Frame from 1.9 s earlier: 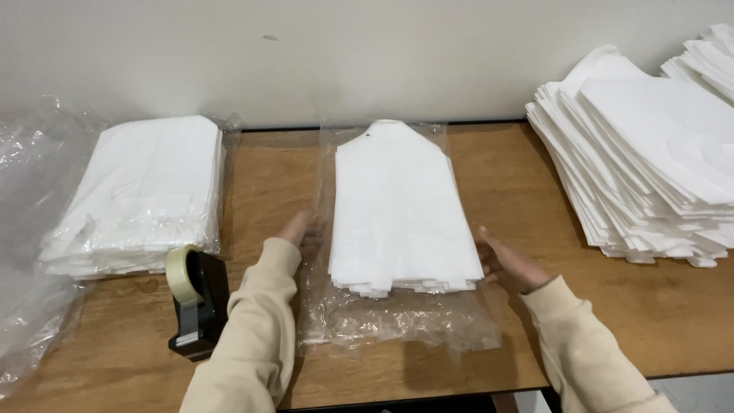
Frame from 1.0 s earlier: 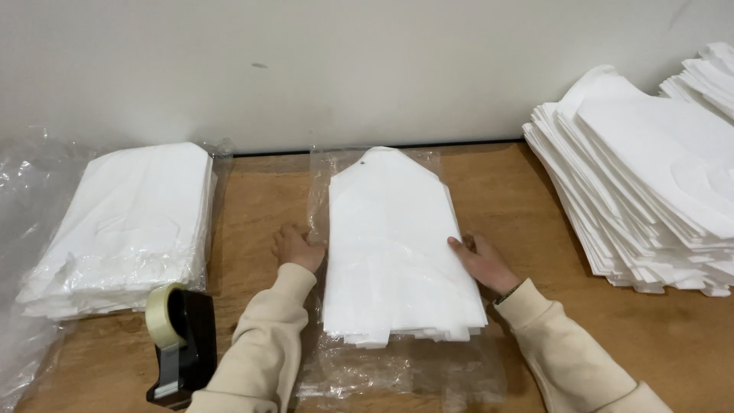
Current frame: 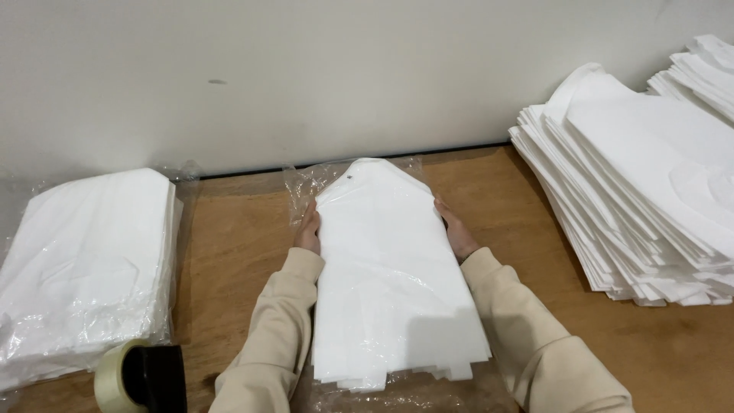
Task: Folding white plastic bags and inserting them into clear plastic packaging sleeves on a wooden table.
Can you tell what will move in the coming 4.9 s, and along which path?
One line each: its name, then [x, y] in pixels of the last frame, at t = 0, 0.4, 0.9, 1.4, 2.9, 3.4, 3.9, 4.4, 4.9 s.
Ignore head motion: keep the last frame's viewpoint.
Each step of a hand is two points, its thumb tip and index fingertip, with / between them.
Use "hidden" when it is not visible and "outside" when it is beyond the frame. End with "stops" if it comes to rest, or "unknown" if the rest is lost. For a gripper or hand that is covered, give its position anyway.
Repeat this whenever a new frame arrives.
stack of white bags in clear plastic sleeve: [388, 285] [386, 282] [384, 281] [384, 284] [377, 261] [377, 269] [376, 277] [375, 280] [377, 274]
left hand: [311, 212]/[309, 201] [308, 208]/[311, 199] [317, 242]/[305, 232] [325, 268]/[303, 254] [344, 374]/[295, 305] outside/[275, 343] [298, 368]/[330, 372] [316, 401]/[338, 381] [316, 406]/[334, 382]
right hand: [441, 197]/[429, 191] [441, 200]/[434, 196] [441, 243]/[449, 231] [447, 280]/[460, 259] [441, 361]/[458, 315] [477, 384]/[486, 323] [492, 360]/[466, 356] [485, 388]/[454, 374] [481, 396]/[459, 371]

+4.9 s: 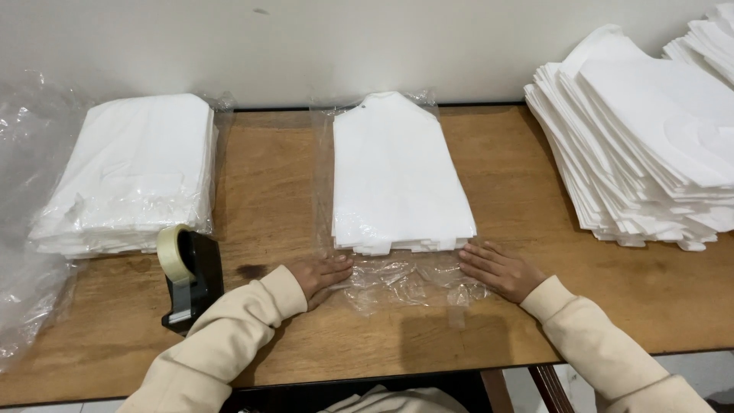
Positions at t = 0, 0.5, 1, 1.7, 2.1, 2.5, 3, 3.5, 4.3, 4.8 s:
left hand: [336, 292]/[351, 276] [329, 274]/[332, 266] [323, 236]/[319, 254] [330, 228]/[323, 247] [330, 231]/[327, 247] [334, 230]/[327, 247] [332, 225]/[315, 237] [394, 241]/[381, 241] [388, 237]/[398, 219] [381, 229]/[360, 198]
right hand: [476, 285]/[460, 268] [474, 271]/[471, 263] [492, 243]/[485, 261] [472, 227]/[473, 250] [466, 226]/[470, 245] [462, 222]/[478, 228] [463, 226]/[445, 208] [460, 228]/[433, 221] [428, 224]/[417, 210] [431, 217]/[419, 202]

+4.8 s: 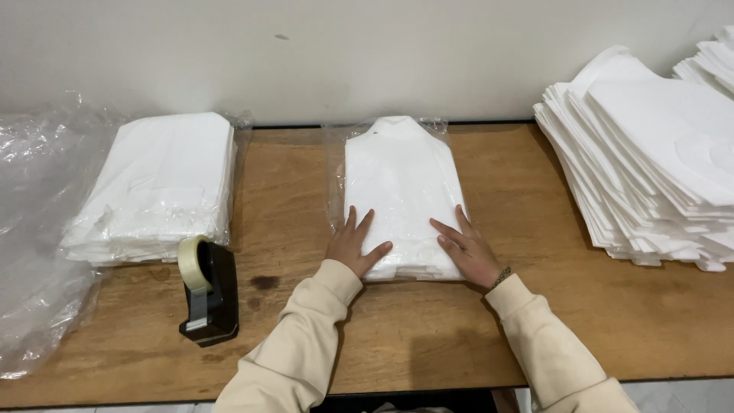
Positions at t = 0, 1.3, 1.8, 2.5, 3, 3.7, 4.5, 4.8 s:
stack of white bags in clear plastic sleeve: [404, 201] [394, 221] [390, 227] [388, 231] [390, 230] [383, 231] [373, 232] [368, 234]
left hand: [391, 245]/[371, 214] [363, 259]/[359, 247] [394, 302]/[390, 272] [391, 295]/[387, 271] [395, 294]/[390, 268] [393, 294]/[388, 269] [386, 297]/[382, 273] [379, 298]/[377, 273]
right hand: [441, 235]/[429, 220] [403, 277]/[390, 266] [397, 284]/[385, 267] [202, 342]/[211, 311] [226, 327]/[222, 309] [207, 298]/[215, 311] [213, 311]/[218, 321] [224, 317]/[224, 324]

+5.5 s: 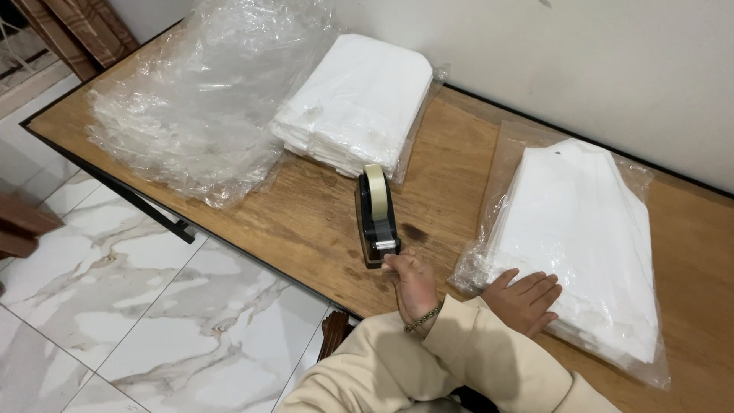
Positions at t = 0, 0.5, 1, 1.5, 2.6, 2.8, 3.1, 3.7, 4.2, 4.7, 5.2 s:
stack of white bags in clear plastic sleeve: [576, 244] [575, 245] [584, 242] [586, 237] [590, 238] stops
strip of clear tape: [388, 256] [389, 260] [460, 264] [593, 293] [573, 295] [573, 294] [573, 292] [573, 294] [578, 289] hidden hidden
left hand: [558, 312]/[558, 286] [558, 315]/[559, 288] [556, 315]/[561, 287] [567, 304]/[560, 286] [573, 293]/[561, 285] stops
right hand: [386, 257]/[388, 267] [388, 261]/[392, 280] [461, 269]/[447, 275] [620, 297]/[599, 295] [582, 297]/[572, 297] [582, 298]/[573, 296] [582, 302]/[577, 296] [578, 299]/[604, 276] [583, 300]/[584, 286] [584, 290]/[573, 276] [589, 290]/[579, 275]

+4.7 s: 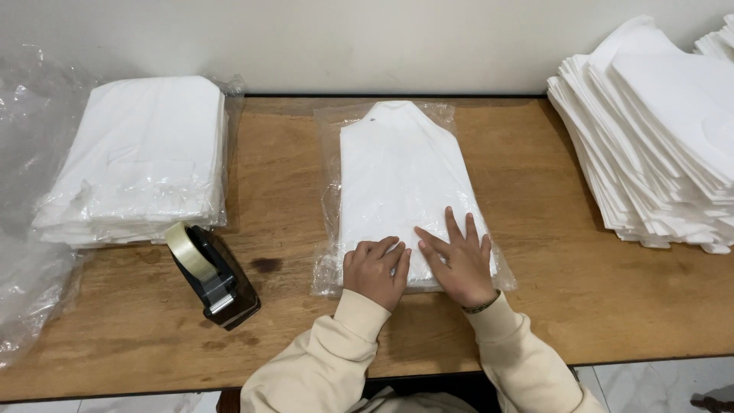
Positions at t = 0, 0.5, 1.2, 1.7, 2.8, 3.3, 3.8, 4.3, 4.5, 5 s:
stack of white bags in clear plastic sleeve: [406, 196] [406, 197] [405, 202] [435, 199] [442, 203] stops
left hand: [409, 252]/[403, 248] [410, 252]/[404, 248] [346, 248]/[334, 232] [383, 236]/[370, 225] [367, 261]/[352, 266] [377, 254]/[366, 254] stops
right hand: [419, 245]/[412, 233] [420, 245]/[415, 231] [455, 232]/[467, 214] [485, 227]/[497, 213] [351, 278]/[344, 258] [211, 297]/[223, 294] [207, 287]/[211, 297] [220, 288]/[223, 297] [222, 296]/[224, 303] [228, 311]/[234, 309]

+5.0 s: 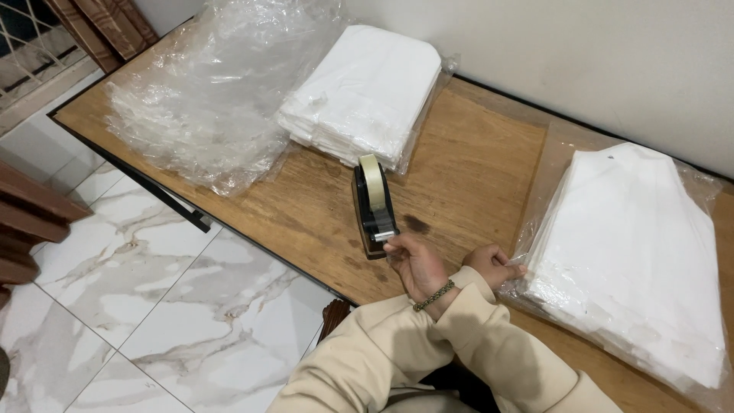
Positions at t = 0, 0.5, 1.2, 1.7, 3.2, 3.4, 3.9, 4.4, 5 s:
strip of clear tape: [387, 242] [389, 245] [389, 243] [407, 244] [536, 258] [534, 257] [535, 260] [532, 258] hidden
left hand: [522, 272]/[508, 266] [521, 271]/[509, 266] [521, 269]/[509, 266] [513, 272]/[499, 267] [522, 266]/[504, 264] [519, 265]/[501, 264] [524, 268]/[507, 266] [510, 262]/[495, 261] [502, 256]/[486, 259]
right hand: [388, 241]/[392, 242] [388, 246]/[394, 247] [390, 246]/[386, 254] [408, 242]/[402, 245] [543, 259]/[538, 259] [540, 260]/[537, 259] [539, 260]/[572, 237] [537, 258]/[532, 259] [586, 280]/[606, 263]

